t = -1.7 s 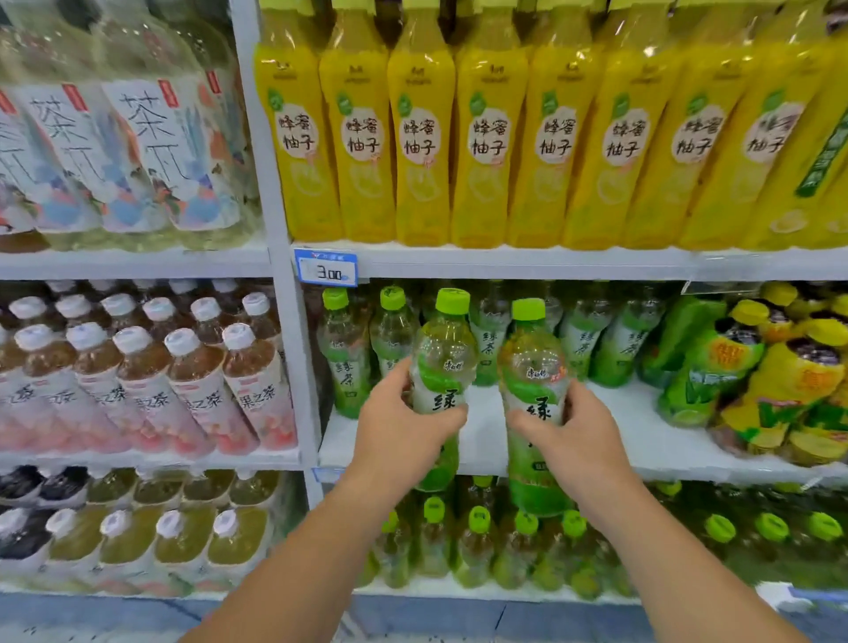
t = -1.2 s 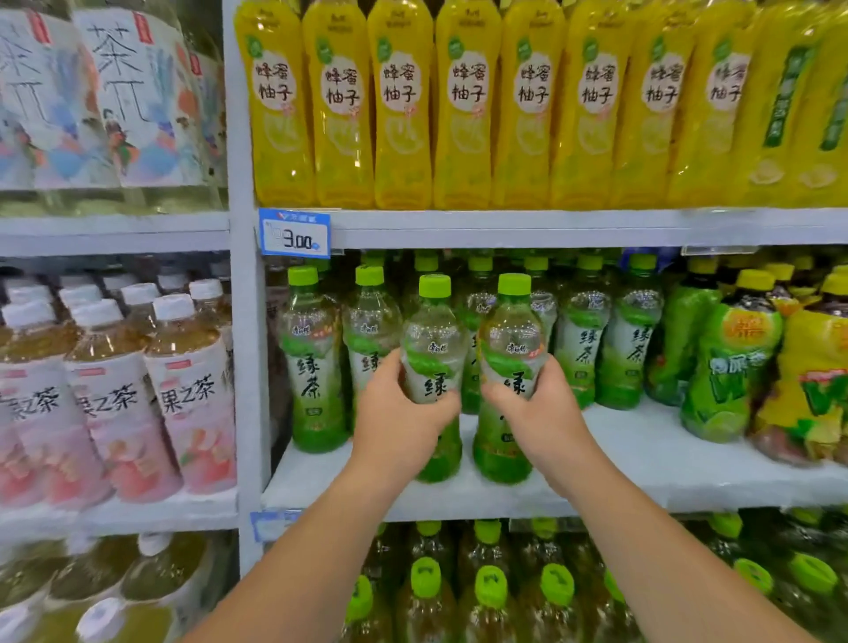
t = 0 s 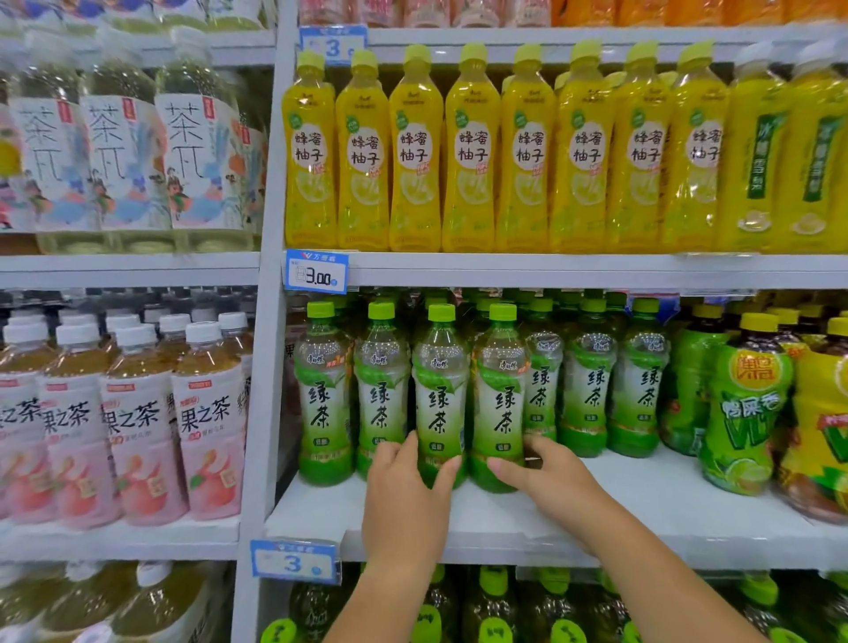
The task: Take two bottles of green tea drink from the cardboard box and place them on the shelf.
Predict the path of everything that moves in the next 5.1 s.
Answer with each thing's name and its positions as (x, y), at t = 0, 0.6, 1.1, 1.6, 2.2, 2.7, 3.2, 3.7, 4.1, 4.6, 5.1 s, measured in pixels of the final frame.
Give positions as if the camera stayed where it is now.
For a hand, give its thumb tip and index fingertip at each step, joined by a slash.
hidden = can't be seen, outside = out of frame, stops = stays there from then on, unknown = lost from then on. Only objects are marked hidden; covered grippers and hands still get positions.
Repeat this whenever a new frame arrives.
left hand: (455, 450)/(409, 422) (452, 453)/(409, 432) (444, 454)/(412, 438) (451, 480)/(424, 462) (503, 532)/(469, 544) unknown
right hand: (487, 462)/(499, 442) (487, 458)/(498, 442) (498, 441)/(505, 433) (525, 449)/(519, 454) (761, 585)/(746, 602) unknown

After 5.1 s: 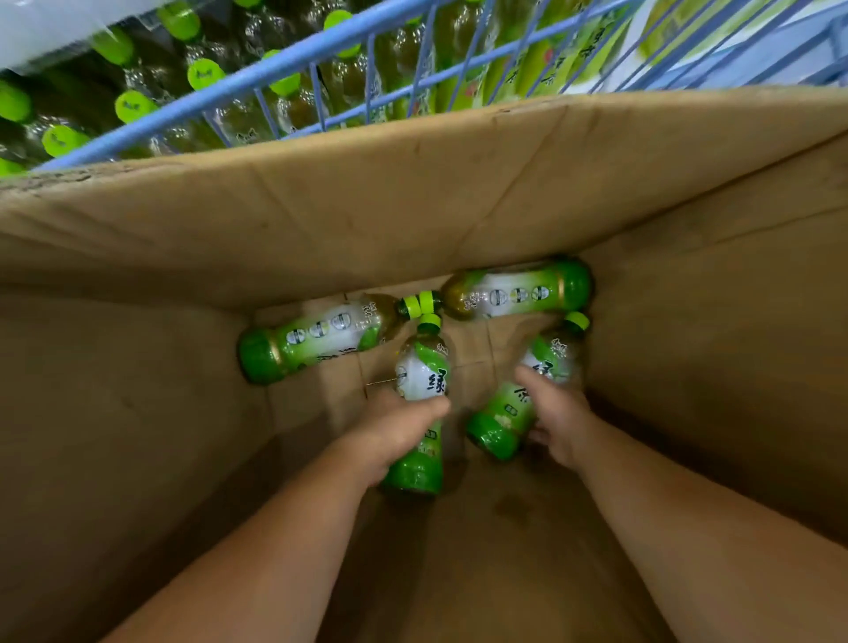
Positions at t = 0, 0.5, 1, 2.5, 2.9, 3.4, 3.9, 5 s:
green tea bottle: (420, 404) (410, 430) (219, 612) hidden hidden outside outside outside
green tea bottle: (530, 387) (540, 382) (655, 564) hidden hidden outside outside outside
left hand: (447, 407)/(433, 405) (439, 444)/(439, 436) (370, 594)/(332, 531) unknown
right hand: (506, 374)/(524, 374) (505, 392)/(510, 374) (539, 604)/(581, 474) unknown

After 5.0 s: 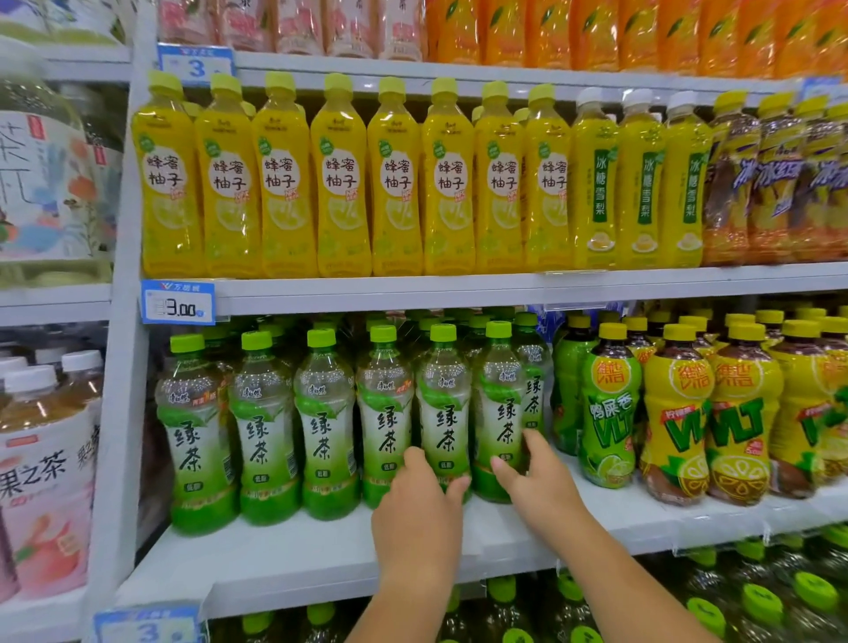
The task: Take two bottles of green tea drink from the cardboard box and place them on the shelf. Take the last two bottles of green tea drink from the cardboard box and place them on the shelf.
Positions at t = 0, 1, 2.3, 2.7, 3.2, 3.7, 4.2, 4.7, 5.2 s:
left hand: (468, 464)/(430, 454) (458, 461)/(425, 455) (371, 612)/(381, 637) unknown
right hand: (490, 459)/(502, 434) (486, 460)/(505, 440) (551, 592)/(553, 596) unknown

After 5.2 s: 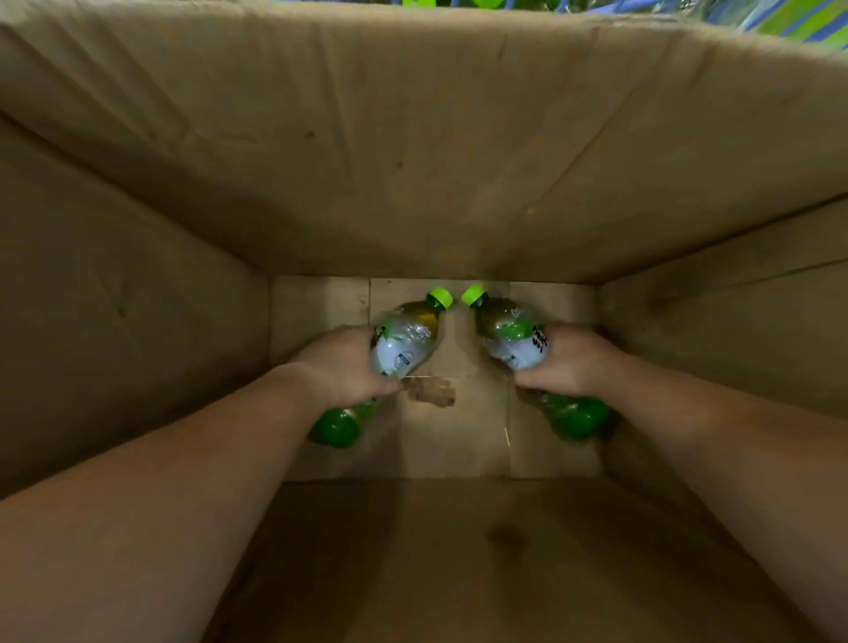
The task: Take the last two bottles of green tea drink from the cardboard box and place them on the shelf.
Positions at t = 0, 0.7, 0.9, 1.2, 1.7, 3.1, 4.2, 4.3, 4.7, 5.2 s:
green tea bottle: (387, 361) (309, 393) (127, 433) hidden hidden hidden outside outside outside outside
green tea bottle: (533, 358) (642, 408) outside hidden hidden hidden outside outside outside outside
left hand: (403, 389)/(384, 358) (364, 423)/(350, 386) (181, 491)/(177, 399) unknown
right hand: (510, 380)/(527, 358) (571, 438)/(563, 395) outside/(669, 482) unknown

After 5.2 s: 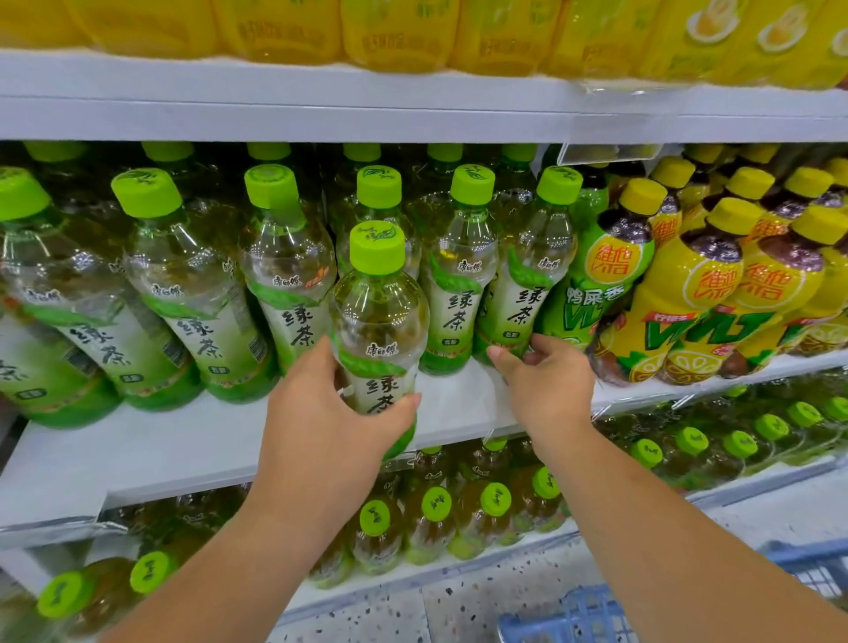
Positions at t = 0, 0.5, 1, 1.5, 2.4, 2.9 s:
green tea bottle: (379, 342) (383, 340) (238, 389) outside outside outside
left hand: (426, 397)/(394, 358) (425, 401)/(385, 350) (269, 467)/(237, 398) (12, 485)/outside outside outside
right hand: (495, 343)/(518, 353) (490, 346)/(496, 335) (119, 496)/(205, 382) outside outside outside/(64, 414)

